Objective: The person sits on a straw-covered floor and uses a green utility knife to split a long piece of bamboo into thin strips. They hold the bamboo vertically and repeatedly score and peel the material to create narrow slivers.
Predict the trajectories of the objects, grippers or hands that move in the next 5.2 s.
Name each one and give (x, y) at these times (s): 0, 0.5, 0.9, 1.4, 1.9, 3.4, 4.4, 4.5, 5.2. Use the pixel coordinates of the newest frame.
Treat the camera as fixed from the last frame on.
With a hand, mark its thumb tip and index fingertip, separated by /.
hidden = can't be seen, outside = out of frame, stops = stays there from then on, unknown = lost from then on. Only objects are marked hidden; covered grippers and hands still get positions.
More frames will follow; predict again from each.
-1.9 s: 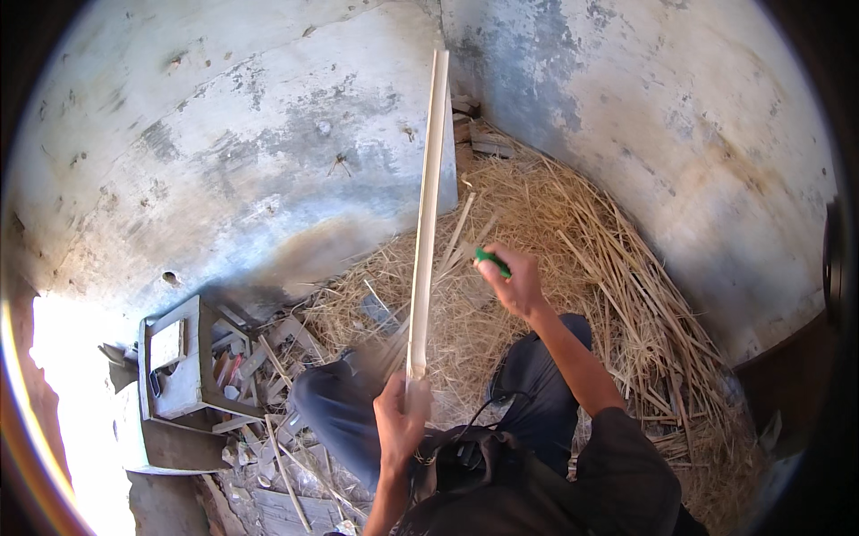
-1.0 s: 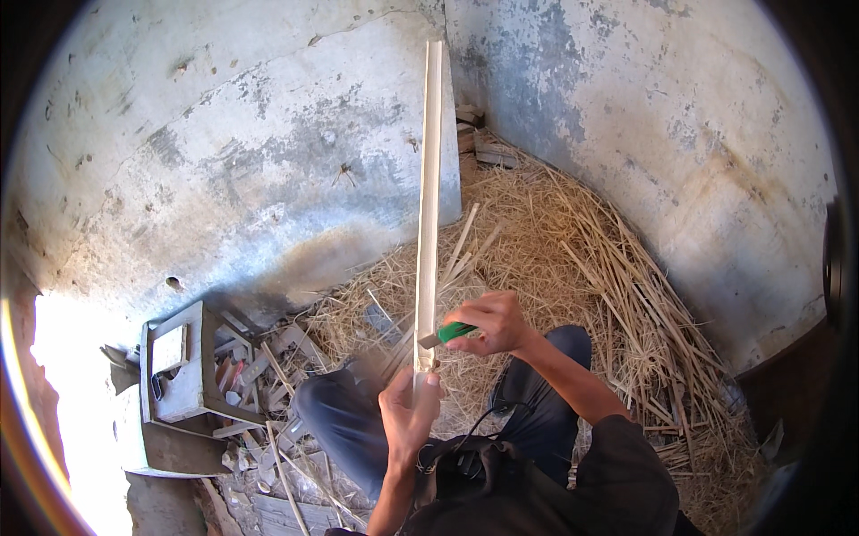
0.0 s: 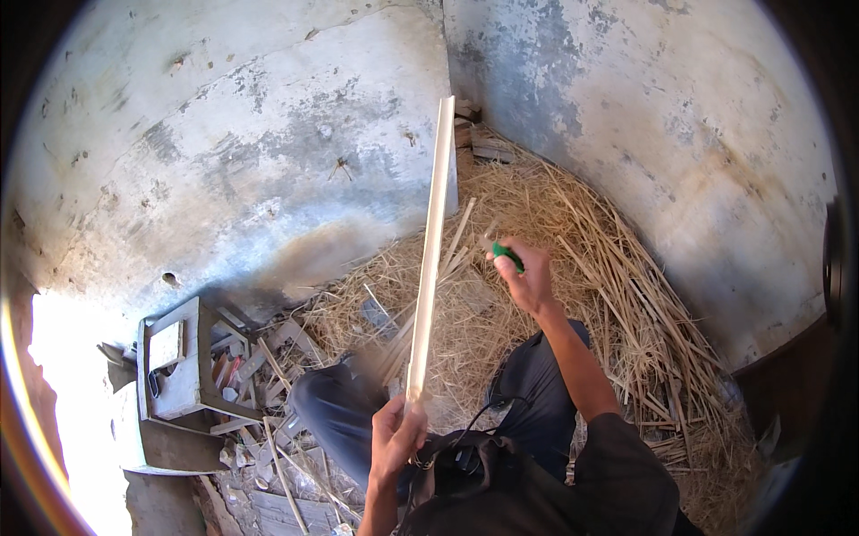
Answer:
long split bamboo piece: (431, 255) (416, 232) (420, 233) (422, 239) (457, 271) (427, 233) (453, 242) (457, 244) (440, 231)
green utility knife: (505, 255) (440, 335) (438, 332) (445, 317) (518, 227) (446, 330) (479, 282) (479, 285) (457, 310)
left hand: (418, 402)/(427, 403) (431, 373)/(431, 365) (419, 364)/(432, 361) (419, 373)/(432, 373) (430, 418)/(431, 419) (429, 378)/(432, 373) (427, 394)/(424, 383) (425, 390)/(423, 381) (419, 371)/(412, 370)
right hand: (489, 261)/(487, 258) (434, 350)/(435, 329) (434, 344)/(437, 323) (439, 329)/(444, 309) (507, 229)/(504, 229) (439, 347)/(445, 322) (465, 294)/(469, 277) (466, 298)/(469, 281) (449, 320)/(451, 301)

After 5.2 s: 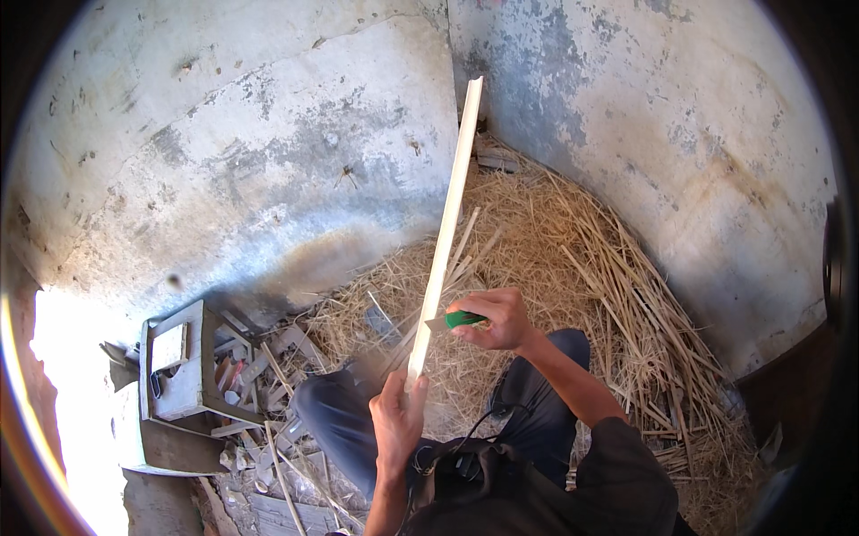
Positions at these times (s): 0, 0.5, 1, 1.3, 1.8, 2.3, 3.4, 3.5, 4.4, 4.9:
long split bamboo piece: (444, 241) (454, 244) (443, 245) (452, 246) (464, 261) (463, 291) (425, 326) (427, 320) (443, 315) (444, 333)
green utility knife: (459, 319) (492, 268) (463, 318) (460, 324) (485, 294) (517, 252) (486, 241) (491, 242) (489, 256) (507, 242)
left hand: (421, 379)/(414, 377) (428, 392)/(417, 387) (426, 389)/(412, 388) (430, 389)/(418, 387) (435, 399)/(424, 401) (426, 430)/(416, 428) (399, 454)/(396, 456) (400, 455)/(387, 443) (425, 379)/(418, 364) (424, 404)/(421, 386)
right hand: (452, 329)/(454, 310) (481, 274)/(481, 267) (454, 327)/(457, 310) (451, 336)/(456, 317) (470, 311)/(475, 293) (506, 256)/(510, 243) (475, 248)/(479, 240) (478, 247)/(479, 241) (478, 264)/(478, 261) (505, 246)/(508, 233)

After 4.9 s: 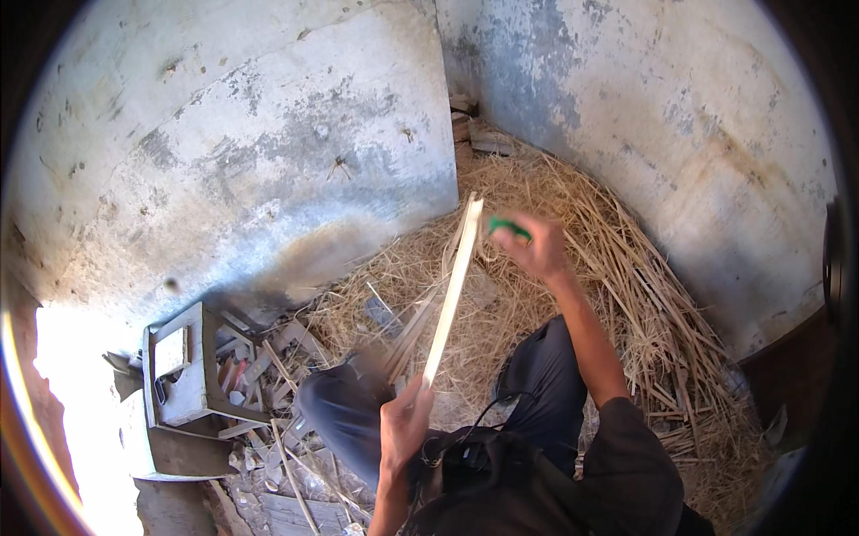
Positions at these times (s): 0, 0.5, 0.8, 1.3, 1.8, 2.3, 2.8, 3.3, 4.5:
long split bamboo piece: (444, 322) (413, 326) (426, 306) (425, 289) (423, 289) (429, 297) (433, 326) (425, 347) (418, 251)
green utility knife: (505, 226) (500, 222) (456, 301) (448, 321) (448, 319) (465, 287) (487, 259) (516, 221) (473, 281)
left hand: (427, 395)/(424, 377) (408, 392)/(401, 375) (420, 378)/(413, 368) (422, 363)/(424, 364) (420, 365)/(426, 358) (420, 372)/(425, 365) (420, 404)/(427, 397) (414, 421)/(415, 418) (421, 385)/(406, 379)
right hand: (503, 230)/(505, 218) (493, 228)/(496, 231) (448, 314)/(454, 298) (439, 335)/(447, 315) (440, 334)/(450, 310) (451, 304)/(462, 287) (475, 264)/(485, 255) (507, 224)/(509, 228) (473, 288)/(466, 276)

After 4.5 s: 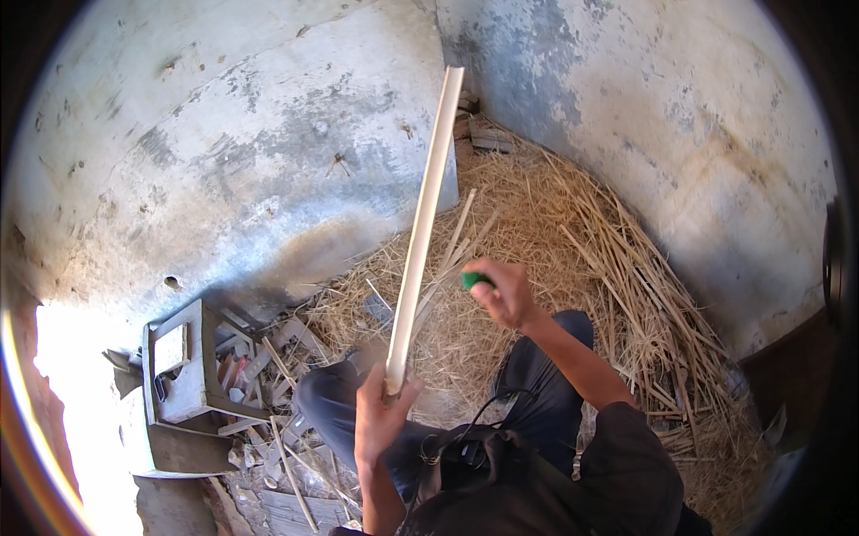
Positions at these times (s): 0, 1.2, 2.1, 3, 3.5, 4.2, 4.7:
green utility knife: (472, 279) (442, 327) (447, 316) (459, 308) (448, 332) stops
left hand: (420, 383)/(405, 377) (431, 354)/(395, 350) (425, 364)/(392, 359) (432, 382)/(403, 373) (436, 370)/(412, 360) (436, 370)/(409, 364) (432, 372)/(405, 367)
right hand: (473, 286)/(466, 273) (438, 342)/(440, 314) (440, 330)/(446, 309) (454, 319)/(456, 301) (445, 349)/(445, 325) (441, 346)/(444, 323) (440, 344)/(444, 320)

